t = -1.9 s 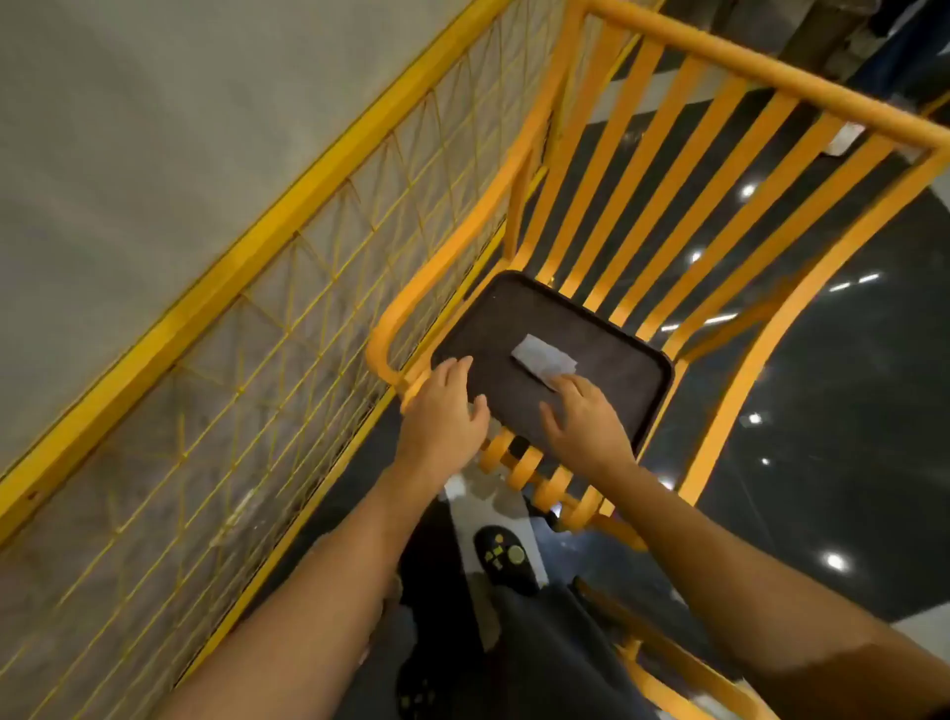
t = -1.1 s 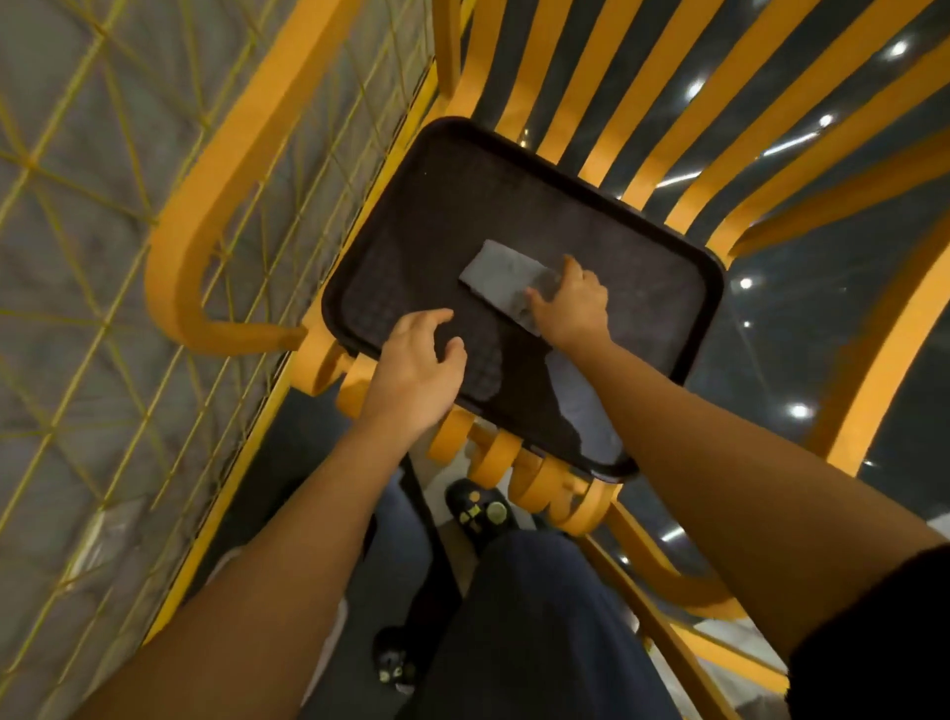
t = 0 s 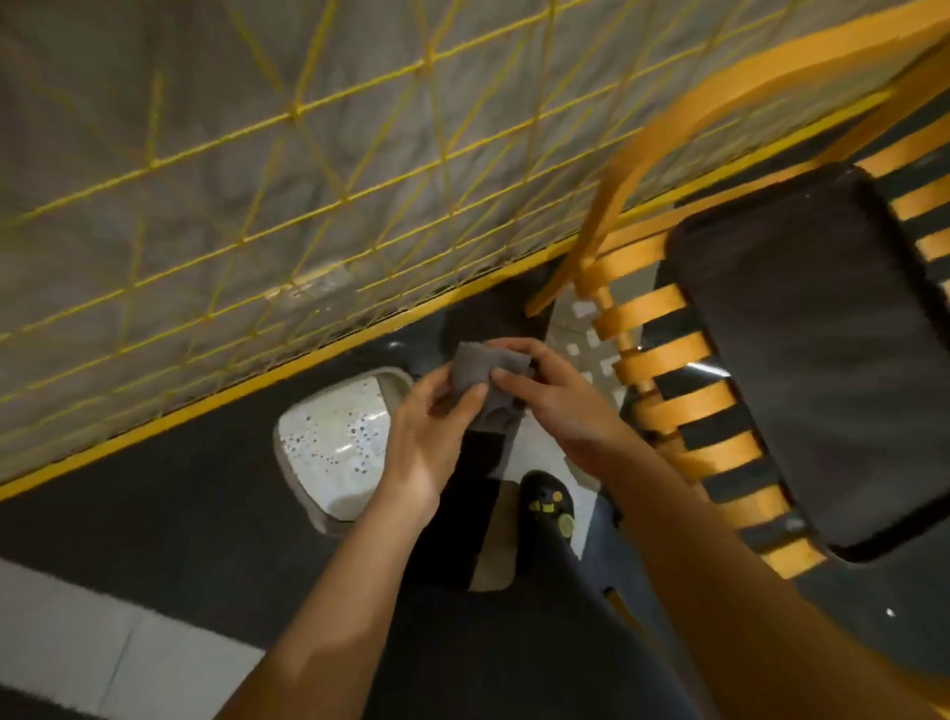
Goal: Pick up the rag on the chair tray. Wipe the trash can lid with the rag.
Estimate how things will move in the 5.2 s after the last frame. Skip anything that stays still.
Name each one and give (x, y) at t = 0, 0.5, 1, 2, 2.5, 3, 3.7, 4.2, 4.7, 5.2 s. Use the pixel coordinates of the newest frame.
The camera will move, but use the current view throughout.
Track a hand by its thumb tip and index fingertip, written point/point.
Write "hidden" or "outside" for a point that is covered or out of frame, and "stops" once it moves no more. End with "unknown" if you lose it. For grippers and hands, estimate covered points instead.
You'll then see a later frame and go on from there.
gray rag: (490, 380) (354, 486) (344, 702) (274, 564) (301, 444) (304, 440) (322, 428) (309, 419) (320, 414) (328, 410)
left hand: (485, 380)/(474, 357) (335, 487)/(359, 456) outside/(313, 713) (259, 580)/(247, 558) (292, 460)/(282, 441) (293, 458)/(288, 442) (315, 441)/(302, 417) (299, 435)/(286, 411) (312, 431)/(295, 407) (321, 427)/(303, 403)
right hand: (490, 370)/(484, 346) (343, 480)/(337, 458) outside/(317, 669) (386, 520)/(382, 497) (355, 459)/(340, 401) stops

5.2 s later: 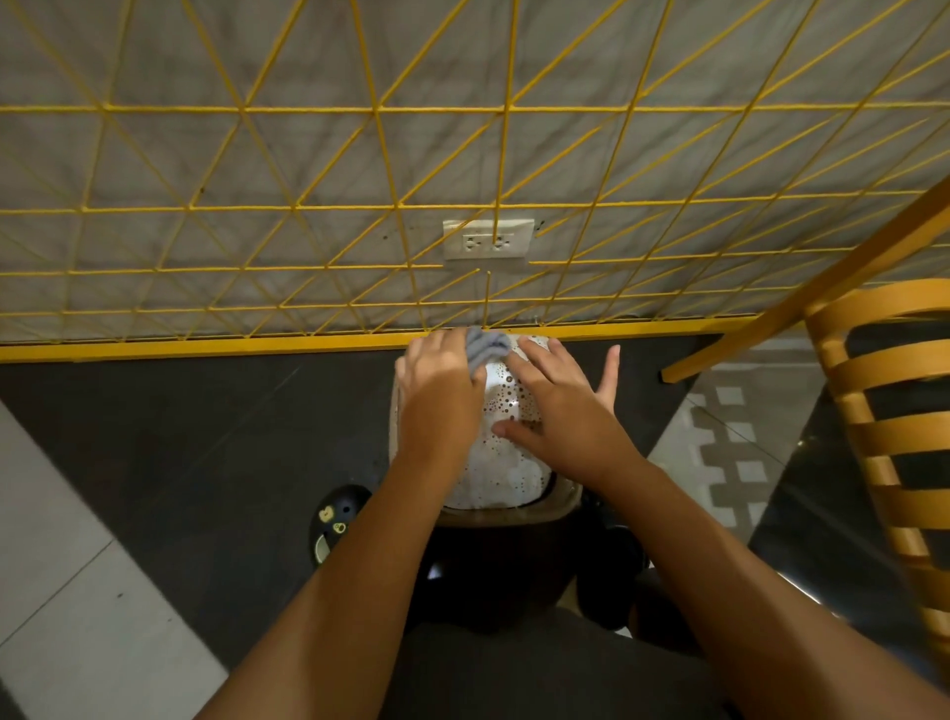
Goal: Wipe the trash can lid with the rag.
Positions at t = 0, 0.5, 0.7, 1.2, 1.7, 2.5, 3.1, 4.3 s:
gray rag: (484, 347) (491, 364) (466, 342) (498, 389) (444, 362) (549, 335) (528, 334) (486, 347)
left hand: (475, 359)/(463, 325) (485, 376)/(472, 336) (454, 353)/(444, 321) (491, 398)/(484, 360) (449, 367)/(441, 345) (459, 393)/(447, 331) stops
right hand: (489, 417)/(503, 345) (489, 415)/(504, 340) (487, 415)/(500, 339) (492, 414)/(502, 339) (506, 344)/(507, 308) (539, 341)/(551, 315) (527, 339)/(531, 323) (485, 358)/(482, 340)

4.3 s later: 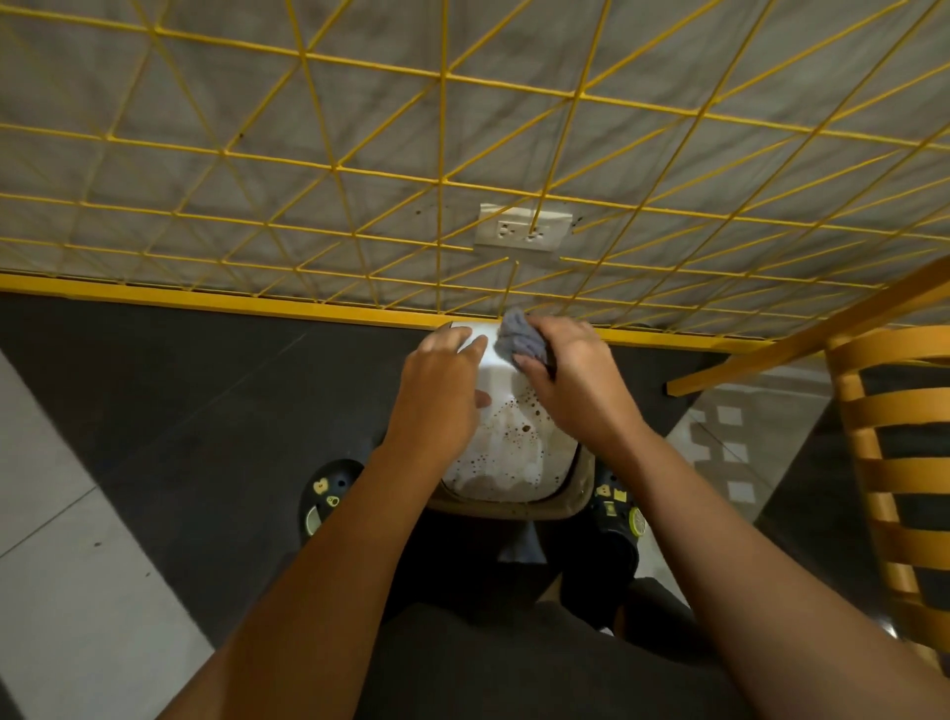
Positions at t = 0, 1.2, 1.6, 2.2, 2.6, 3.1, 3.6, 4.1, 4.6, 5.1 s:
gray rag: (521, 338) (563, 363) (549, 343) (509, 342) (518, 336) (521, 345) (554, 348) (575, 350) (569, 356) (553, 357)
right hand: (519, 350)/(517, 330) (554, 382)/(552, 348) (544, 341)/(535, 320) (507, 341)/(498, 323) (518, 341)/(508, 323) (524, 351)/(515, 330) (558, 351)/(556, 321) (580, 352)/(578, 321) (571, 366)/(572, 331) (556, 371)/(553, 338)

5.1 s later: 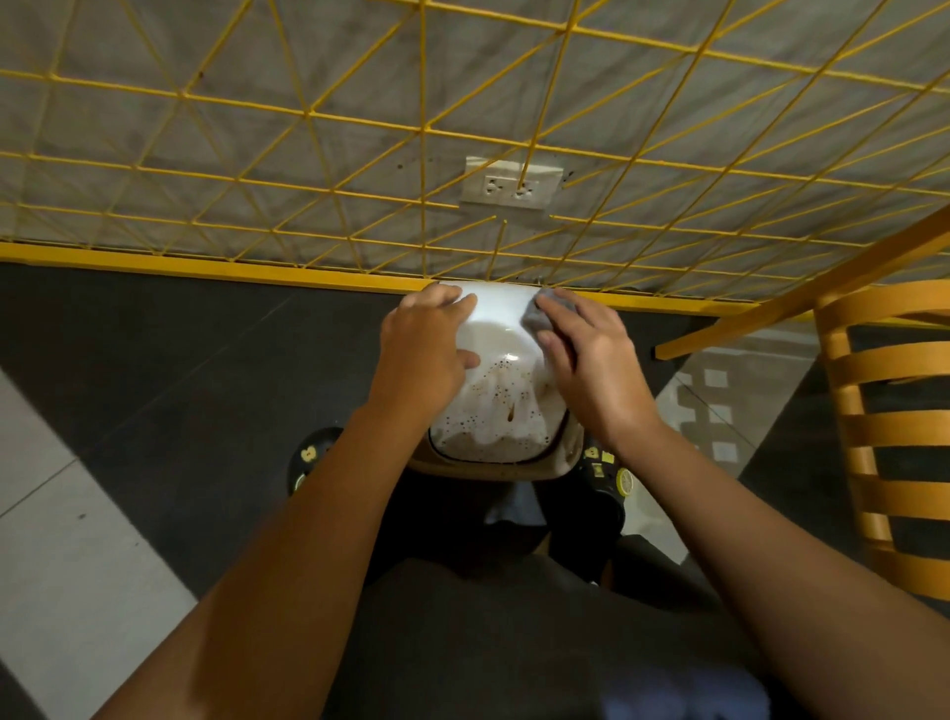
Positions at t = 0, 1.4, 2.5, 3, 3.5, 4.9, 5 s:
gray rag: (542, 316) (505, 302) (491, 296) (435, 361) (438, 352) (530, 340) (564, 324)
left hand: (476, 349)/(469, 283) (500, 315)/(506, 273) (483, 293)/(486, 259) (440, 369)/(420, 329) (439, 362)/(421, 323) (529, 322)/(531, 318) (516, 316)/(525, 303)
right hand: (545, 330)/(542, 296) (503, 357)/(524, 297) (498, 356)/(522, 292) (498, 356)/(523, 289) (498, 356)/(523, 289) (533, 318)/(509, 301) (567, 309)/(562, 290)

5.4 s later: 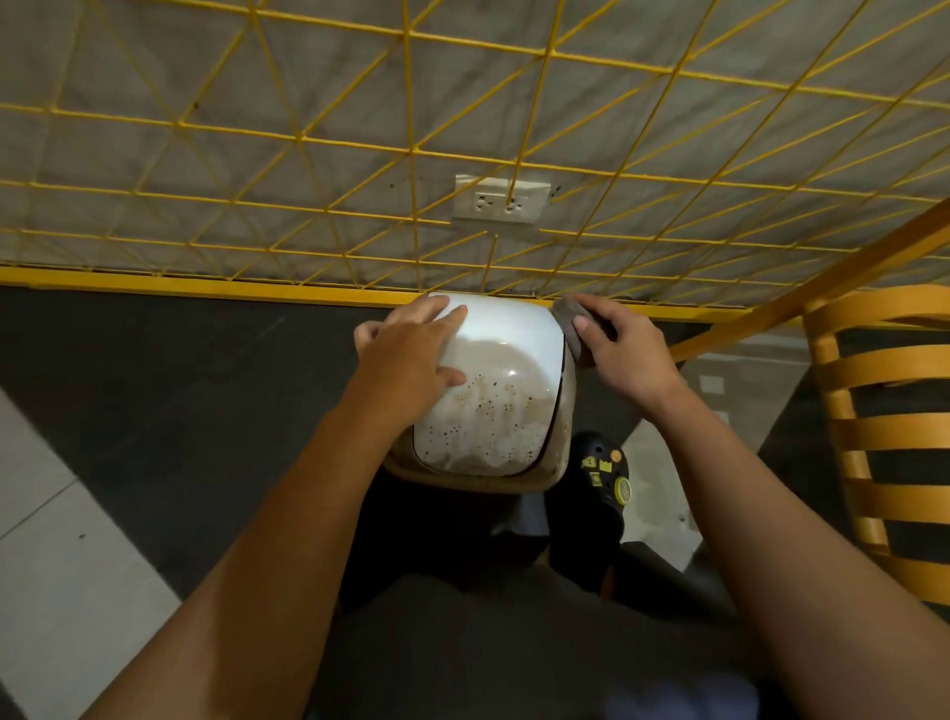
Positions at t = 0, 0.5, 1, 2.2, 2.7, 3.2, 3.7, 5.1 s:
gray rag: (574, 327) (584, 370) (570, 350) (506, 400) (479, 421) (522, 360) (517, 308) (456, 403)
small trash can with white lid: (484, 390) (484, 390) (484, 390) (484, 390) (484, 390) (477, 391) (487, 369) (485, 359)
left hand: (466, 366)/(464, 293) (465, 367)/(462, 293) (466, 367)/(462, 293) (468, 369)/(464, 297) (445, 327)/(466, 301) (460, 341)/(459, 286) (452, 349)/(423, 292) (443, 335)/(427, 283)
right hand: (579, 314)/(572, 288) (585, 364)/(580, 333) (573, 365)/(570, 330) (507, 427)/(493, 405) (489, 435)/(479, 424) (517, 378)/(525, 351) (507, 316)/(513, 286) (454, 430)/(454, 395)

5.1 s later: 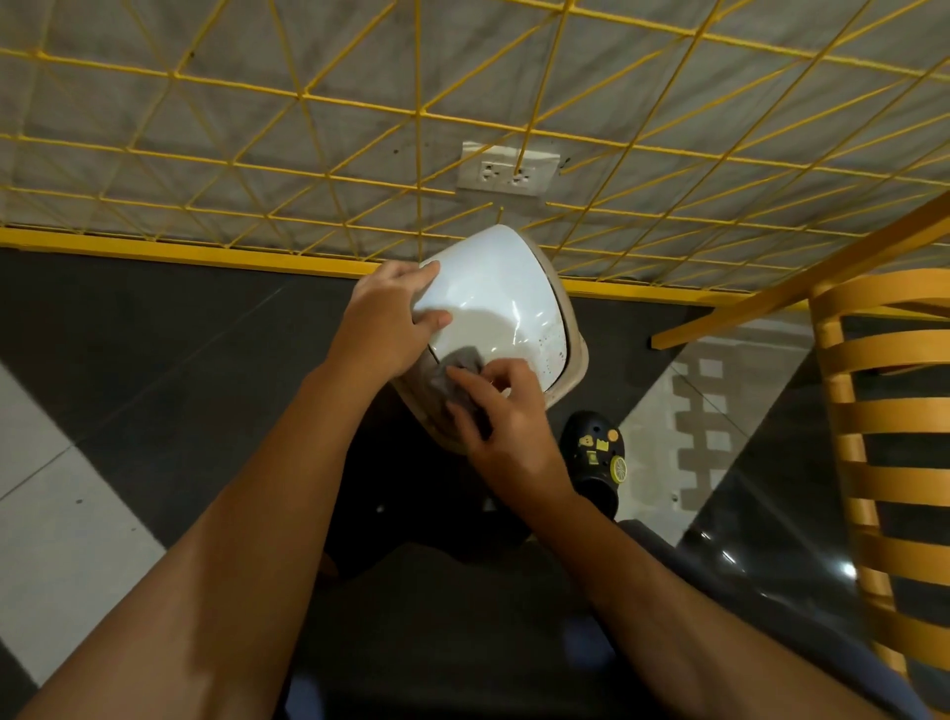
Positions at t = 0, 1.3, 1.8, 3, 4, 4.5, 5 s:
gray rag: (459, 376) (443, 410) (469, 375) (528, 325) (575, 350) stops
right hand: (456, 402)/(457, 367) (448, 425)/(443, 400) (470, 404)/(473, 367) (527, 327)/(541, 294) (576, 345)/(590, 322) (578, 348)/(592, 322) (584, 351)/(591, 325)

